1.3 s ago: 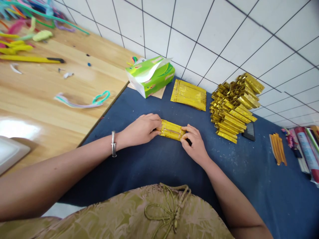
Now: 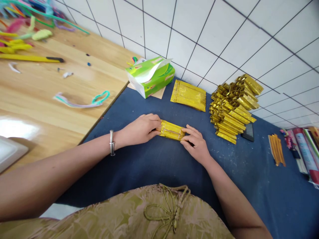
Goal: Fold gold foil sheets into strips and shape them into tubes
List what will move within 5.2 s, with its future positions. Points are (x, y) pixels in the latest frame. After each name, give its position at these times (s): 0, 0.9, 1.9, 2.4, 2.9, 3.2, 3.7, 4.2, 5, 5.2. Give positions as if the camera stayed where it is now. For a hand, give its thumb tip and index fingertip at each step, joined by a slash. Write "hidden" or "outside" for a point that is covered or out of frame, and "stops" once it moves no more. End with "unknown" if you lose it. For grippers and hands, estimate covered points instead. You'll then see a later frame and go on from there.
left hand: (159, 132)/(160, 132) (159, 131)/(160, 131) (158, 136)/(160, 138) (160, 135)/(160, 136) (160, 134)/(159, 134) (159, 136)/(160, 136) (161, 136)/(161, 136) (162, 131)/(164, 131) (165, 128)/(162, 128) (165, 128)/(162, 128)
right hand: (183, 142)/(182, 142) (184, 140)/(182, 140) (184, 143)/(181, 140) (184, 143)/(179, 138) (184, 143)/(179, 139) (186, 143)/(181, 140) (187, 142)/(183, 141) (187, 138)/(182, 135) (188, 135)/(184, 133) (189, 134)/(184, 133)

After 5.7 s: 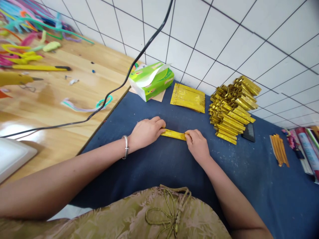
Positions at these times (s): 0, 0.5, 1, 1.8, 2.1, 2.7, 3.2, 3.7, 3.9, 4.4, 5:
left hand: (165, 130)/(163, 128) (163, 130)/(163, 130) (163, 132)/(162, 133) (162, 133)/(163, 133) (163, 133)/(162, 133) (165, 136)/(165, 136) (162, 143)/(164, 142) (164, 146)/(170, 142) (164, 147)/(171, 142) (169, 151)/(173, 144) (172, 152)/(173, 142)
right hand: (188, 135)/(185, 135) (186, 138)/(184, 137) (186, 139)/(184, 139) (189, 142)/(186, 141) (187, 142)/(185, 138) (188, 142)/(183, 138) (187, 147)/(182, 140) (184, 149)/(179, 139) (183, 149)/(179, 139) (182, 149)/(178, 140) (178, 151)/(177, 140)

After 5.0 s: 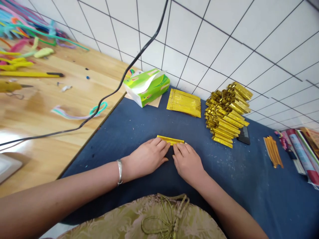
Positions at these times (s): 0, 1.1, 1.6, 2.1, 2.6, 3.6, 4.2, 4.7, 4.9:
left hand: (168, 158)/(169, 148) (166, 158)/(168, 142) (157, 148)/(163, 143) (148, 143)/(161, 145) (161, 150)/(163, 147) (168, 162)/(170, 143) stops
right hand: (175, 156)/(174, 146) (169, 156)/(169, 141) (178, 154)/(174, 143) (186, 154)/(178, 145) (180, 154)/(176, 144) (167, 159)/(168, 139) stops

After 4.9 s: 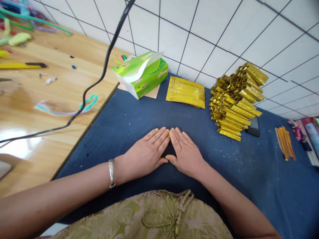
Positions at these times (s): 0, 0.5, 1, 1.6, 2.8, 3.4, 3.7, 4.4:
right hand: (167, 156)/(170, 133) (166, 157)/(170, 133) (167, 157)/(170, 133) (167, 156)/(170, 134) (186, 143)/(180, 137) (185, 144)/(181, 136) (185, 144)/(182, 140) (188, 141)/(185, 143)

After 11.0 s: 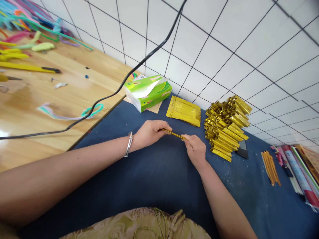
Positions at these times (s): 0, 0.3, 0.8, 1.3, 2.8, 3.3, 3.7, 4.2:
right hand: (185, 141)/(181, 137) (187, 139)/(182, 134) (187, 139)/(183, 135) (187, 139)/(182, 135) (188, 139)/(185, 135) (190, 138)/(187, 133) (189, 138)/(185, 135) (189, 138)/(185, 137)

